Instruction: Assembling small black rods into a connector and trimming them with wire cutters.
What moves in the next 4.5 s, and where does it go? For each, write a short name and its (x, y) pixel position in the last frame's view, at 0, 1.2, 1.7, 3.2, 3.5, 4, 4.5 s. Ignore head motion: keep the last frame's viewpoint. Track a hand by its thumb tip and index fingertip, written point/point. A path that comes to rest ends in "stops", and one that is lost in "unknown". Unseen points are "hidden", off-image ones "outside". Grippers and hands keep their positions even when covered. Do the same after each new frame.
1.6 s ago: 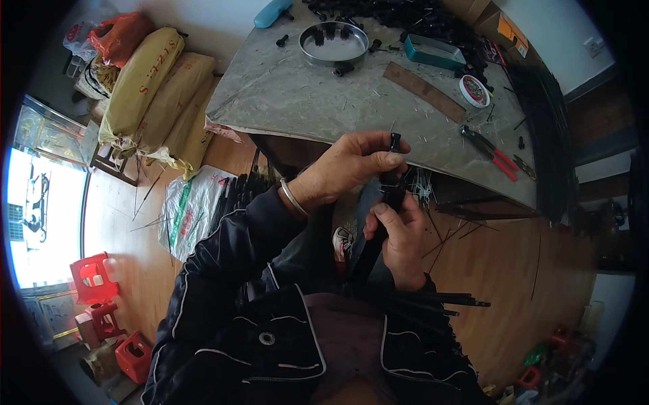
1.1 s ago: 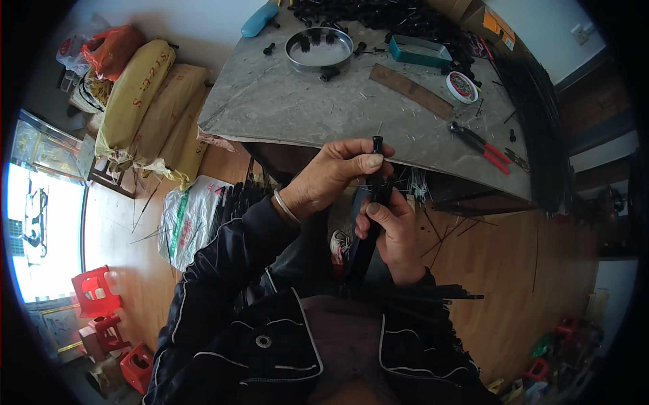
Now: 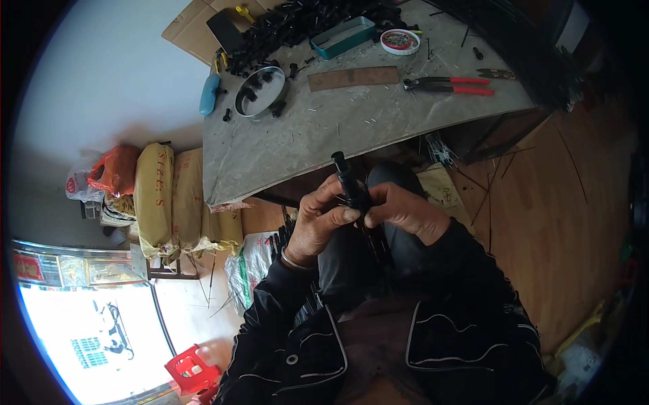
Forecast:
black rod bundle with connector: (359, 206) (341, 192) (346, 195) (348, 198) (346, 197) (346, 196) (334, 178)
left hand: (356, 218)/(359, 191) (347, 188)/(338, 170) (351, 196)/(341, 177) (347, 195)/(344, 182) (342, 191)/(352, 179) (336, 187)/(361, 185) (330, 176)/(346, 175)
right hand: (364, 229)/(354, 220) (346, 198)/(346, 179) (352, 210)/(354, 208) (349, 208)/(354, 195) (346, 213)/(350, 191) (345, 210)/(345, 189) (353, 187)/(354, 184)

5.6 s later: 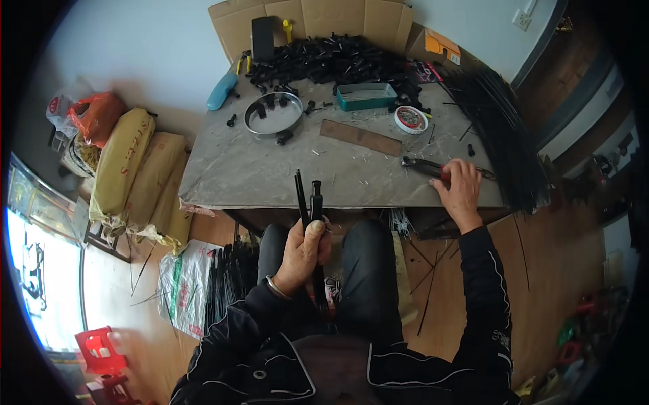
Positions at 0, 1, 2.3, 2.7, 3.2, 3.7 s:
black rod bundle with connector: (316, 225) (314, 233) (309, 240) (328, 247) (322, 243) (321, 241)
red-handled wire cutters: (434, 169) (373, 243) (377, 292) (379, 291) (367, 285) (362, 293)
left hand: (318, 221)/(329, 230) (320, 220)/(329, 227) (306, 229)/(322, 241) (327, 233)/(341, 244) (318, 231)/(336, 241) (317, 228)/(336, 243)
right hand: (438, 177)/(449, 173) (391, 247)/(391, 240) (378, 319)/(378, 314) (388, 309)/(386, 308) (375, 302)/(363, 306) (358, 302)/(360, 320)

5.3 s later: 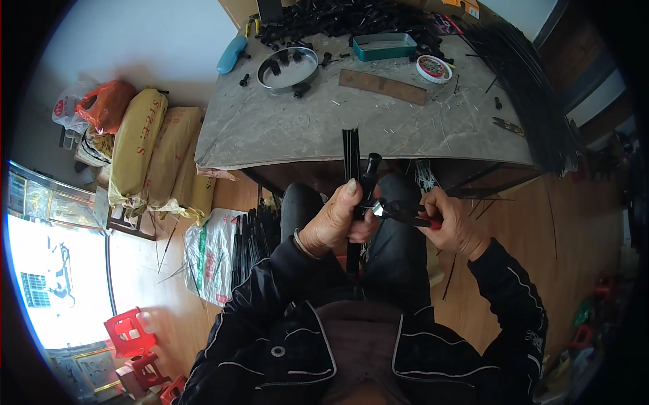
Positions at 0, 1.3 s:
black rod bundle with connector: (358, 202) (351, 188)
left hand: (351, 180)/(376, 208) (371, 171)/(366, 187)
right hand: (419, 225)/(432, 211) (410, 236)/(421, 220)

